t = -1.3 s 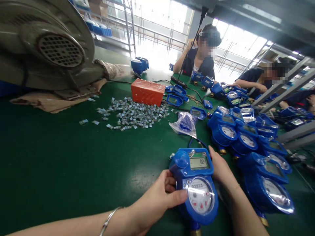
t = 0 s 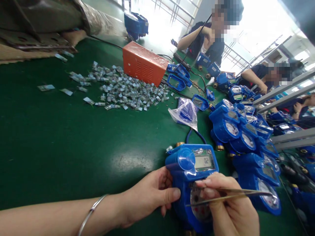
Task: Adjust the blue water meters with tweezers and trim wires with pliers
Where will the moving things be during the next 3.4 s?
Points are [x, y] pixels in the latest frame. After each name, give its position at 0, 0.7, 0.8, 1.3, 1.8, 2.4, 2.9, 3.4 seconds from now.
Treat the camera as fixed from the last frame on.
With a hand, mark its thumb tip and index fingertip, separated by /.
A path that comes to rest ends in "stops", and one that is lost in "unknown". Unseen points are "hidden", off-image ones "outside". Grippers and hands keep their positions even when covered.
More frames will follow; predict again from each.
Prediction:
blue water meter: [192, 180] [188, 181] [189, 182] [191, 182] [191, 182] [199, 181] [197, 181] [183, 166]
metal tweezers: [231, 195] [215, 190] [218, 187] [222, 185] [225, 184] [266, 201] outside [230, 183]
left hand: [184, 195]/[183, 181] [185, 195]/[180, 184] [186, 194]/[175, 189] [177, 189]/[177, 220] [178, 186]/[177, 219] [186, 207]/[171, 188] [192, 176]/[184, 155] [181, 159]/[181, 153]
right hand: [207, 189]/[205, 187] [198, 192]/[193, 188] [201, 189]/[196, 186] [206, 185]/[201, 185] [209, 184]/[206, 182] [256, 190]/[254, 191] outside [204, 179]/[200, 180]

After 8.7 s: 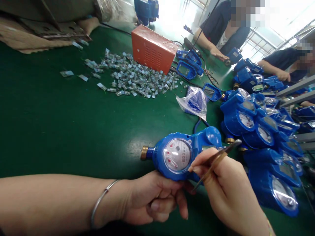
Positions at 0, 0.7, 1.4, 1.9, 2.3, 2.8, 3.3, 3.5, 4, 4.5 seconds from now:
metal tweezers: [216, 161] [220, 156] [221, 156] [278, 170] [258, 205] [246, 200] [242, 211] [246, 219] [242, 218] [238, 202]
left hand: [184, 187]/[189, 201] [187, 181]/[193, 197] [188, 175]/[194, 191] [190, 187]/[193, 195] [195, 185]/[195, 187] [206, 180]/[193, 189] [207, 179]/[196, 182] [206, 180]/[195, 183] stops
right hand: [200, 168]/[194, 173] [202, 162]/[195, 163] [203, 165]/[197, 166] [253, 167]/[253, 167] [242, 196]/[240, 192] [229, 191]/[228, 186] [221, 193]/[221, 190] [221, 195]/[223, 192] [218, 195]/[219, 191] [220, 189]/[216, 187]

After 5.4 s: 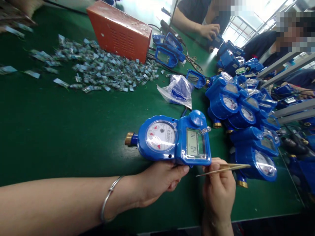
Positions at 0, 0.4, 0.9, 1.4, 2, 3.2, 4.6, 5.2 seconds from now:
metal tweezers: [223, 168] [226, 187] [216, 164] [231, 194] [225, 189] [227, 182] [214, 167] [222, 162]
left hand: [191, 169]/[183, 174] [191, 172]/[182, 177] [191, 172]/[181, 175] [190, 171]/[182, 174] [190, 173]/[181, 177] [192, 171]/[181, 174] [186, 169]/[188, 181] [185, 172]/[178, 184]
right hand: [213, 164]/[206, 166] [207, 177]/[202, 174] [207, 162]/[203, 163] [211, 180]/[206, 175] [205, 178]/[200, 174] [212, 175]/[205, 173] [205, 165]/[200, 166] [221, 155]/[218, 161]

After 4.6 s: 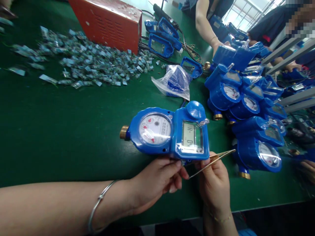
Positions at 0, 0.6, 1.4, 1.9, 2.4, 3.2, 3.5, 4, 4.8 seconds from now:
blue water meter: [169, 134] [165, 132] [166, 128] [166, 128] [165, 139] [172, 144] stops
metal tweezers: [213, 161] [221, 154] [232, 155] [228, 144] [210, 163] [224, 181] [223, 195] [222, 195] [225, 202]
left hand: [184, 163]/[186, 175] [183, 166]/[176, 178] [184, 184]/[181, 186] [147, 183]/[147, 180] [150, 128]/[141, 116] [146, 123]/[144, 128] [144, 195]/[149, 194] [179, 193]/[178, 188] [177, 178]/[178, 186]
right hand: [204, 159]/[199, 160] [221, 148]/[217, 154] [231, 149]/[225, 153] [227, 138]/[218, 137] [209, 157]/[195, 155] [213, 177]/[204, 174] [203, 183]/[200, 180] [201, 184]/[197, 179] [202, 188]/[200, 182]

